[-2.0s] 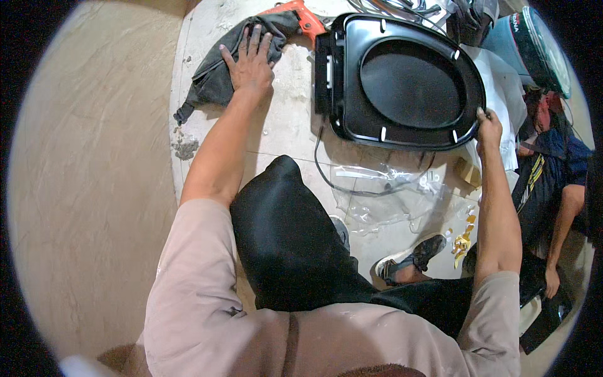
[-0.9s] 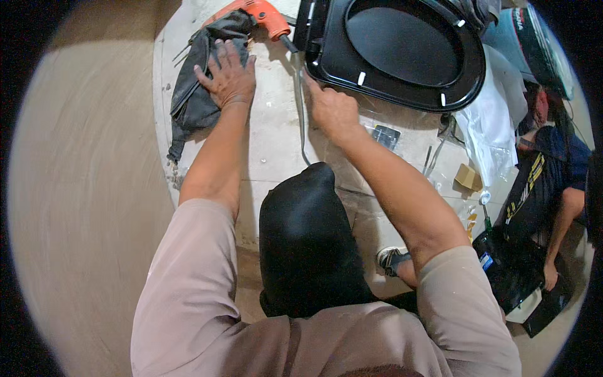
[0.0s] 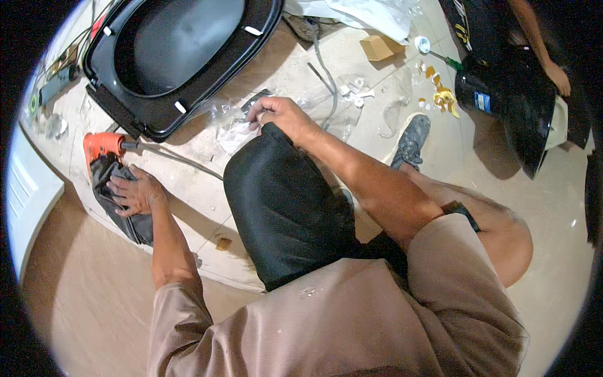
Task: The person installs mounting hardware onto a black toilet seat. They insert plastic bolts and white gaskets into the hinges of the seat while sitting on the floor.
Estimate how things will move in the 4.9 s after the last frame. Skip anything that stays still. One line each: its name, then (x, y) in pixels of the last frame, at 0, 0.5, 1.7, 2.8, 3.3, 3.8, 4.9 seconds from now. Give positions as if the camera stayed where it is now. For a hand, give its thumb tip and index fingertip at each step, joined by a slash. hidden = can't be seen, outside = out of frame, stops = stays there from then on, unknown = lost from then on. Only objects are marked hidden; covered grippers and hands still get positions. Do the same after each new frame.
black toilet seat: (174, 52) (174, 52) (174, 52) (174, 25) (167, 26) (153, 34) (247, 104)
white plastic bolt: hidden hidden hidden hidden (410, 181) (403, 147) (353, 137)
left hand: (132, 164)/(112, 175) (130, 166)/(112, 178) (132, 164)/(111, 175) (105, 60)/(113, 66) (90, 52)/(98, 44) (49, 82)/(63, 63) (162, 199)/(142, 162)
right hand: (258, 117)/(249, 115) (332, 131)/(325, 128) (308, 179)/(313, 179) (347, 164)/(343, 165) (413, 164)/(407, 159) (409, 132)/(398, 120) (340, 130)/(343, 127)

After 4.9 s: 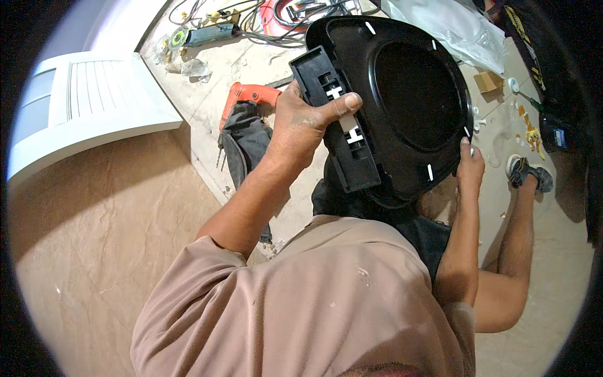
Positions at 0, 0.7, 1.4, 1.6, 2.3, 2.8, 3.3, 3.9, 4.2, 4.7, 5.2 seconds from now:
black toilet seat: (394, 106) (403, 94) (409, 86) (404, 75) (399, 76) (394, 74) (397, 76) (395, 72) (395, 74) (400, 70) (404, 71)
white plastic bolt: (472, 150) (440, 111) (387, 92) (380, 90) (379, 95) (381, 96) (382, 95) hidden hidden hidden (386, 101)
white slotted rectangular plastic plate: hidden (424, 120) (372, 91) (368, 92) (367, 96) (372, 100) (371, 96) (368, 98) (375, 99) (375, 97) (381, 102)
left hand: (360, 101)/(336, 83) (370, 108)/(335, 67) (379, 119)/(349, 58) (379, 114)/(353, 67) (379, 114)/(356, 79) (381, 114)/(347, 64) (378, 110)/(345, 56) (376, 113)/(346, 57) (374, 112)/(351, 59) (382, 112)/(355, 60) (379, 122)/(365, 87)
right hand: (464, 140)/(464, 143) (443, 116)/(442, 99) (391, 98)/(397, 89) (388, 94)/(392, 88) (392, 95)/(395, 91) (393, 98)/(393, 84) (392, 99)/(396, 90) (390, 105)/(377, 80) (394, 106)/(377, 86) (394, 102)/(380, 83) (396, 109)/(385, 91)

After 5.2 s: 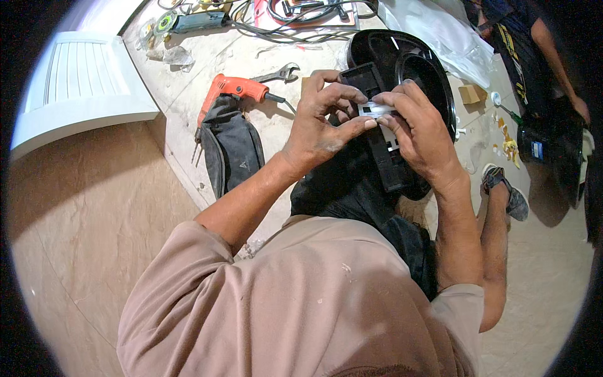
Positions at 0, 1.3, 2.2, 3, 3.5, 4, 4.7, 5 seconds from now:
black toilet seat: (398, 80) (416, 97) (427, 90) (425, 96) (432, 102) stops
white plastic bolt: (380, 109) (382, 114) (395, 107) (397, 111) (399, 117) (402, 124) (412, 146) (413, 139)
white slotted rectangular plastic plate: (374, 109) (380, 113) (396, 114) (399, 111) (398, 111) (405, 127) (396, 133) (403, 138)
left hand: (369, 128)/(359, 93) (368, 108)/(361, 115) (382, 107)/(373, 115) (391, 102)/(391, 106) (394, 107)/(400, 106) (399, 122)/(405, 108) (391, 118)/(398, 103) (394, 123)/(400, 112)
right hand: (388, 118)/(381, 100) (395, 120)/(389, 109) (399, 114)/(403, 92) (410, 126)/(408, 118) (403, 125)/(402, 113) (414, 126)/(418, 116) (417, 155)/(430, 149) (418, 147)/(419, 133)

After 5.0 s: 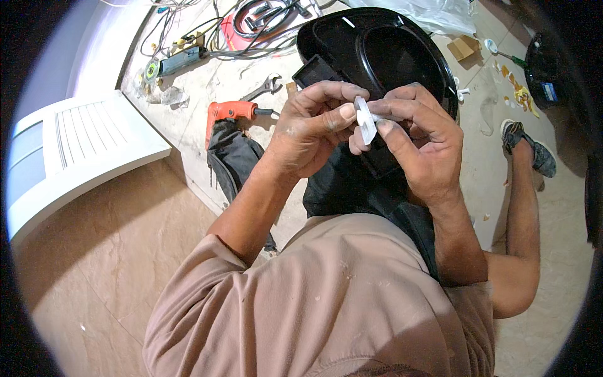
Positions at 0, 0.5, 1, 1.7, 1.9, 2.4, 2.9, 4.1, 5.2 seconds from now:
black toilet seat: (379, 72) (379, 72) (353, 80) (342, 75) (345, 73) (347, 69) (352, 66) (382, 67) (385, 70)
white plastic bolt: (375, 118) (402, 116) (366, 117) (352, 98) (350, 94) (348, 91) (350, 92) (339, 96) (325, 96)
white slotted rectangular plastic plate: (365, 120) (382, 114) (348, 113) (339, 94) stops
left hand: (351, 108)/(357, 93) (336, 102)/(334, 89) (326, 97)/(317, 77) (337, 110)/(301, 70) (339, 111)/(301, 67) (338, 104)/(304, 66) (337, 103)/(307, 66) (337, 104)/(330, 90) (334, 104)/(323, 91)
right hand: (385, 124)/(378, 110) (390, 118)/(389, 111) (360, 121)/(363, 112) (352, 108)/(354, 94) (350, 103)/(352, 90) (349, 99)/(349, 88) (359, 94)/(354, 73) (359, 102)/(360, 90) (356, 99)/(360, 90)

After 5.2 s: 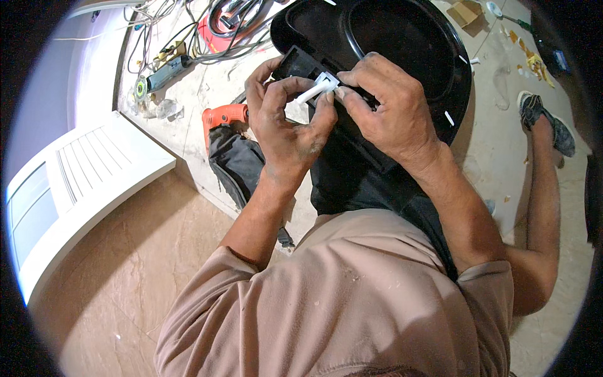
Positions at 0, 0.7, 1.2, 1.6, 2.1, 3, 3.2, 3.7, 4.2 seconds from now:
black toilet seat: (377, 51) (370, 50) (359, 49) (356, 42) (367, 53) (379, 66) (379, 66) (379, 66) (386, 60)
white plastic bolt: (310, 93) (330, 94) (335, 85) (349, 92) (347, 83) (338, 113) (323, 111) (349, 159) (367, 153)
white slotted rectangular plastic plate: (322, 87) (330, 92) (328, 91) (334, 92) (359, 80) (372, 88) (387, 81) (415, 110) (377, 123)
left hand: (323, 99)/(308, 87) (335, 102)/(315, 86) (343, 106)/(268, 69) (349, 113)/(278, 66) (335, 106)/(287, 67) (356, 126)/(329, 102) (336, 114)/(319, 99) (374, 150)/(370, 149) (392, 146)/(384, 142)
right hand: (346, 93)/(349, 81) (357, 95)/(335, 68) (354, 92)/(326, 71) (356, 90)/(332, 74) (374, 91)/(359, 68) (390, 96)/(384, 72) (405, 84)/(400, 67) (431, 115)/(429, 94) (398, 117)/(386, 105)

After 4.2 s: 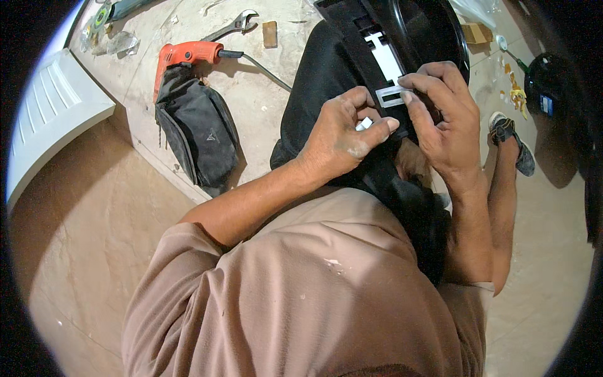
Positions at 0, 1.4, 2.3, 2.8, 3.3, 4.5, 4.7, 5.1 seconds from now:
black toilet seat: (407, 42) (407, 47) (408, 36) (406, 30) (407, 48) (410, 54) stops
white plastic bolt: (364, 124) hidden (365, 110) (361, 115) hidden hidden hidden (366, 106)
white slotted rectangular plastic plate: (394, 96) (392, 95) (386, 78) (394, 65) (386, 94) (400, 115) (402, 111) (404, 103)
left hand: (394, 124)/(385, 117) (376, 85)/(381, 103) (357, 70)/(374, 101) (345, 67)/(377, 102) (372, 78)/(371, 101) (369, 76)/(371, 97) (383, 93)/(377, 99) (400, 111)/(389, 102)
right hand: (417, 98)/(412, 83) (409, 107)/(399, 77) (401, 85)/(394, 63) (410, 79)/(407, 55) (405, 111)/(410, 84) (419, 131)/(402, 98) (422, 127)/(408, 93) (421, 123)/(418, 79)

